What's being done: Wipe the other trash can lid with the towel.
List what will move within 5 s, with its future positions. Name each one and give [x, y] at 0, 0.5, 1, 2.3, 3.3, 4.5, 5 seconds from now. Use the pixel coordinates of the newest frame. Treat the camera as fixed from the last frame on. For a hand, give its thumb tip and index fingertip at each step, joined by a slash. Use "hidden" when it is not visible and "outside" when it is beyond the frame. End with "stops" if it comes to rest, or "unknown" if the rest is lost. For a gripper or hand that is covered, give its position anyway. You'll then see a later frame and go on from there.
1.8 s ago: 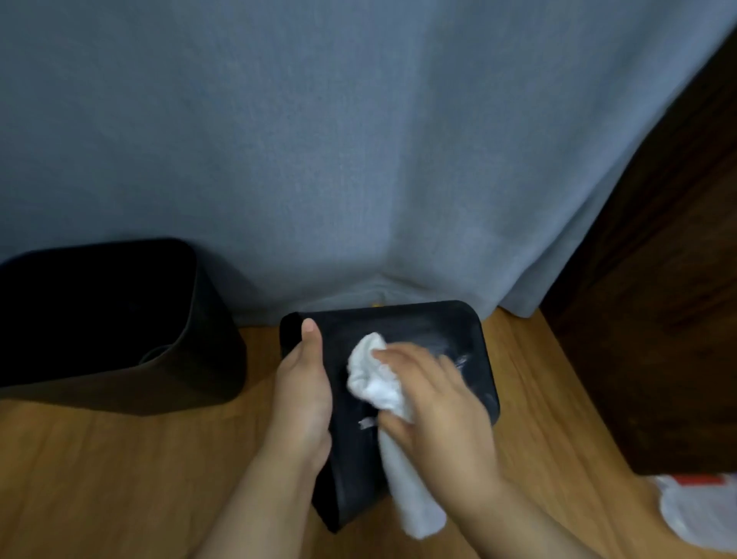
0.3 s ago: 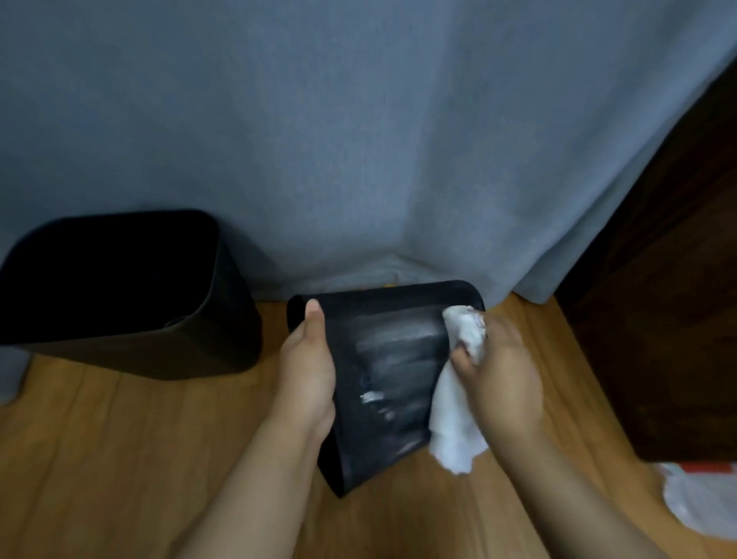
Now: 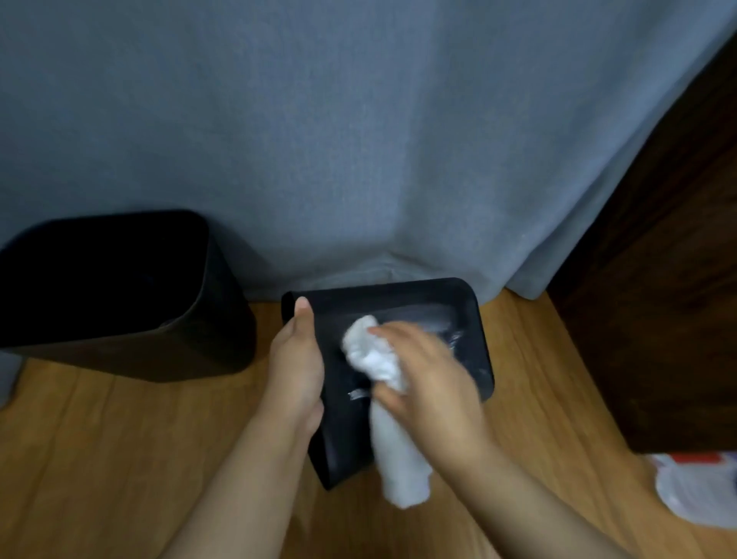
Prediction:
small black plastic trash can: [386, 367] [383, 363] [376, 366] [383, 356] [382, 348] [378, 349] [374, 351]
white towel: [386, 394] [417, 393] [461, 367] [406, 381] [377, 394] [376, 410] [399, 376]
left hand: [303, 292]/[332, 302] [302, 293]/[335, 300] [300, 295]/[333, 301] [320, 323]/[369, 325] [317, 301]/[358, 313] [308, 302]/[342, 309] [306, 307]/[344, 308]
right hand: [375, 386]/[372, 333] [402, 360]/[405, 322] [469, 306]/[458, 314] [382, 357]/[395, 317] [367, 397]/[356, 349] [368, 419]/[358, 370] [392, 377]/[388, 338]

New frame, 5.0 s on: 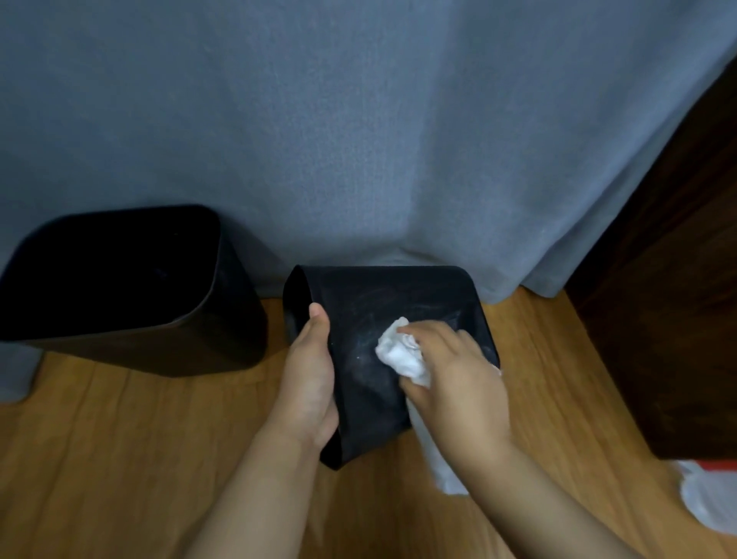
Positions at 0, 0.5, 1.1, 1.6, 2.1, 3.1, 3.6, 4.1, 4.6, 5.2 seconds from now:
white towel: [412, 375] [440, 398] [437, 383] [462, 394] [487, 405] [437, 402] [438, 400] [484, 413] [488, 414] [402, 432]
left hand: [317, 303]/[356, 305] [325, 297]/[363, 298] [311, 303]/[349, 303] [306, 308]/[344, 305] [310, 303]/[346, 300] [313, 315]/[360, 320] [317, 317]/[360, 321] [314, 320]/[354, 323] [309, 317]/[348, 317] [312, 319]/[358, 326]
right hand: [405, 376]/[401, 335] [430, 363]/[427, 334] [427, 332]/[422, 312] unknown

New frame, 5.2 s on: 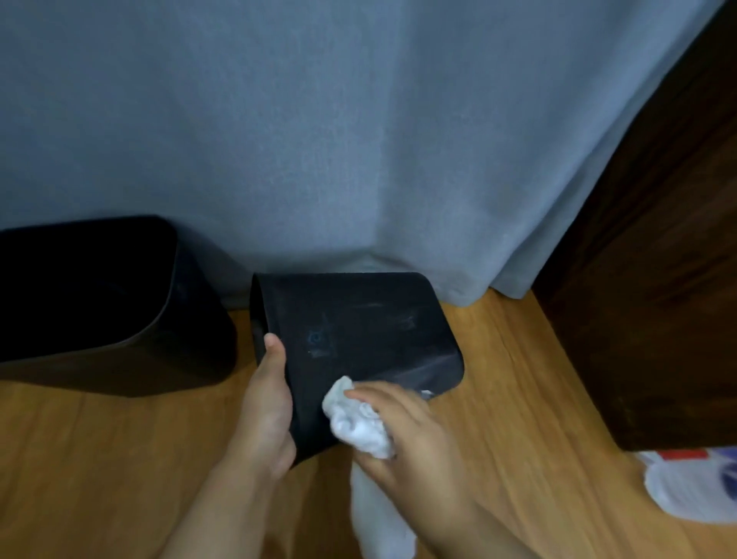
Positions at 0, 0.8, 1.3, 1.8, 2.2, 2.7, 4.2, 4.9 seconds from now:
small black plastic trash can: [352, 352] [360, 356] [360, 352] [356, 356] [353, 357] [357, 354] [363, 361] [370, 362]
white towel: [368, 444] [366, 400] [346, 415] [392, 389] [409, 385] [444, 403] [440, 274] [363, 350]
left hand: [276, 331]/[325, 336] [284, 331]/[340, 347] [286, 324]/[337, 352] [284, 334]/[316, 329] [283, 331]/[313, 328] [283, 333]/[307, 326] [282, 331]/[312, 334] [292, 338]/[321, 336]
right hand: [360, 423]/[351, 392] [348, 377]/[341, 338] [341, 418]/[326, 374] [377, 346]/[375, 321] [401, 331]/[400, 318] [422, 368]/[423, 351] [442, 270]/[452, 269] [334, 380]/[364, 300]

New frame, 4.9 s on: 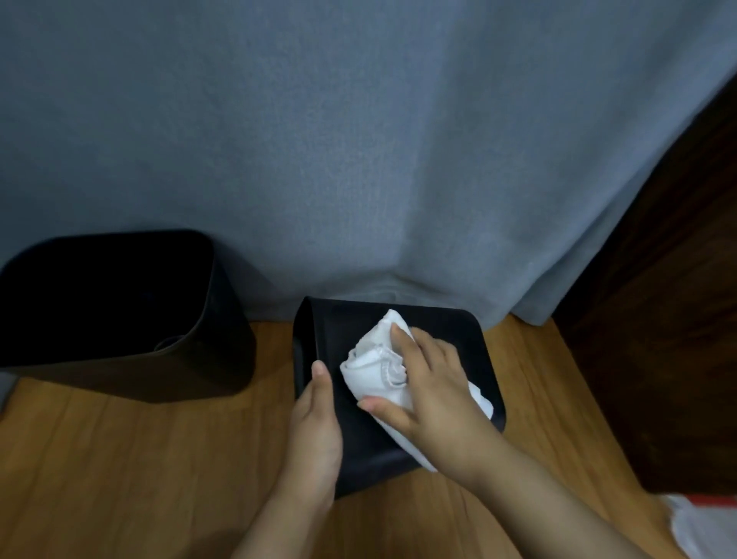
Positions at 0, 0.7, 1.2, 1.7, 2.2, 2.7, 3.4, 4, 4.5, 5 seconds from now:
small black plastic trash can: [394, 384] [396, 393] [390, 389] [388, 393] [394, 386] [388, 390] [401, 376] stops
white towel: [389, 372] [356, 359] [460, 357] [407, 345] [410, 361] [429, 391] [390, 401] [477, 409] [463, 387] [421, 370]
left hand: [320, 356]/[345, 354] [318, 368]/[351, 365] [327, 363]/[342, 361] [324, 368]/[347, 364] [328, 357]/[358, 370] [312, 361]/[344, 369] [328, 358]/[369, 374] [334, 369]/[349, 369] [339, 373]/[362, 373] [333, 378]/[350, 376]
right hand: [362, 401]/[390, 321] [345, 378]/[347, 327] [460, 328]/[475, 301] [403, 309]/[415, 281] [412, 358]/[418, 308] [429, 387]/[434, 343] [394, 398]/[389, 345] [477, 401]/[489, 365] [467, 378]/[458, 342] [458, 345]/[440, 326]

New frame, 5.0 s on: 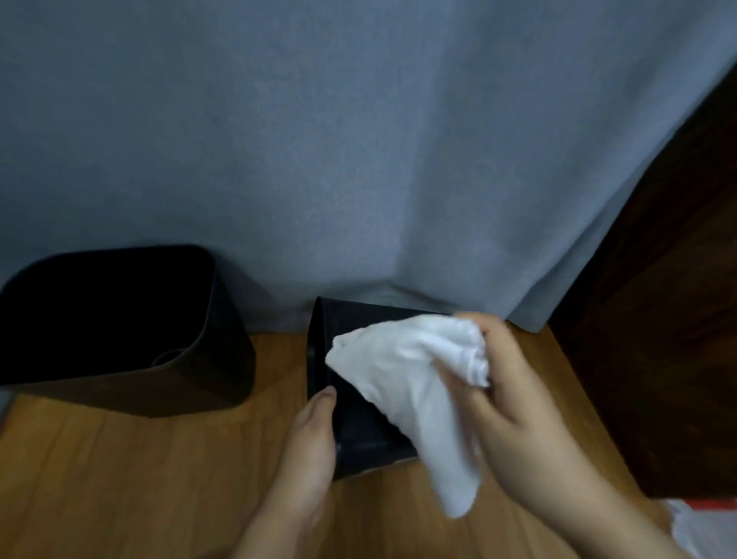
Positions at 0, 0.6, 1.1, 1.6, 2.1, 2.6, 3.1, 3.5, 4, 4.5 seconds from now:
white towel: [420, 380] [415, 397] [471, 391] [427, 398] [508, 383] [490, 379] [412, 389] [408, 378] [424, 379] [392, 393]
left hand: [333, 389]/[350, 386] [341, 391]/[356, 386] [385, 424]/[401, 407] [370, 351]/[403, 357] [348, 359]/[378, 361] [351, 356]/[383, 361] [344, 354]/[374, 360] [341, 350]/[370, 357] [335, 352]/[364, 357] [334, 347]/[363, 355]
right hand: [455, 356]/[437, 337] [386, 392]/[431, 359] [479, 365]/[495, 335] [411, 395]/[424, 335] [504, 361]/[515, 330] [462, 378]/[475, 336] [416, 401]/[408, 349] [409, 403]/[408, 345] [423, 392]/[419, 345] [389, 425]/[388, 362]

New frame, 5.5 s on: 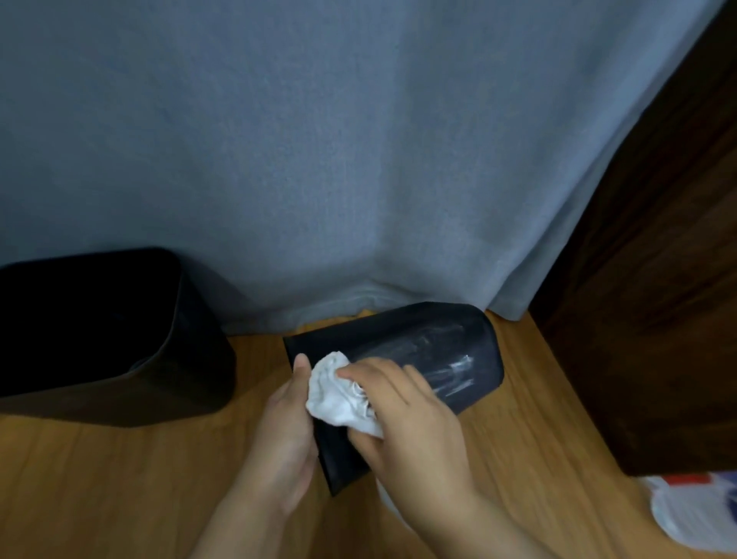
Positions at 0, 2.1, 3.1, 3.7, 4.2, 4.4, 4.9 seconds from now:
small black plastic trash can: [391, 378] [376, 372] [378, 367] [374, 368] [377, 366] [375, 365] [375, 359]
white towel: [343, 401] [466, 364] [350, 387] [382, 367] [319, 418] [379, 369] [330, 449]
left hand: [304, 361]/[349, 379] [292, 343]/[330, 340] [288, 339]/[325, 346] [290, 339]/[328, 343] [292, 339]/[330, 356] [290, 339]/[328, 342] [288, 335]/[326, 340]
right hand: [354, 426]/[340, 373] [455, 374]/[460, 336] [364, 420]/[353, 370] [390, 393]/[384, 348] [330, 438]/[314, 396] [384, 400]/[378, 352] [350, 463]/[324, 423]

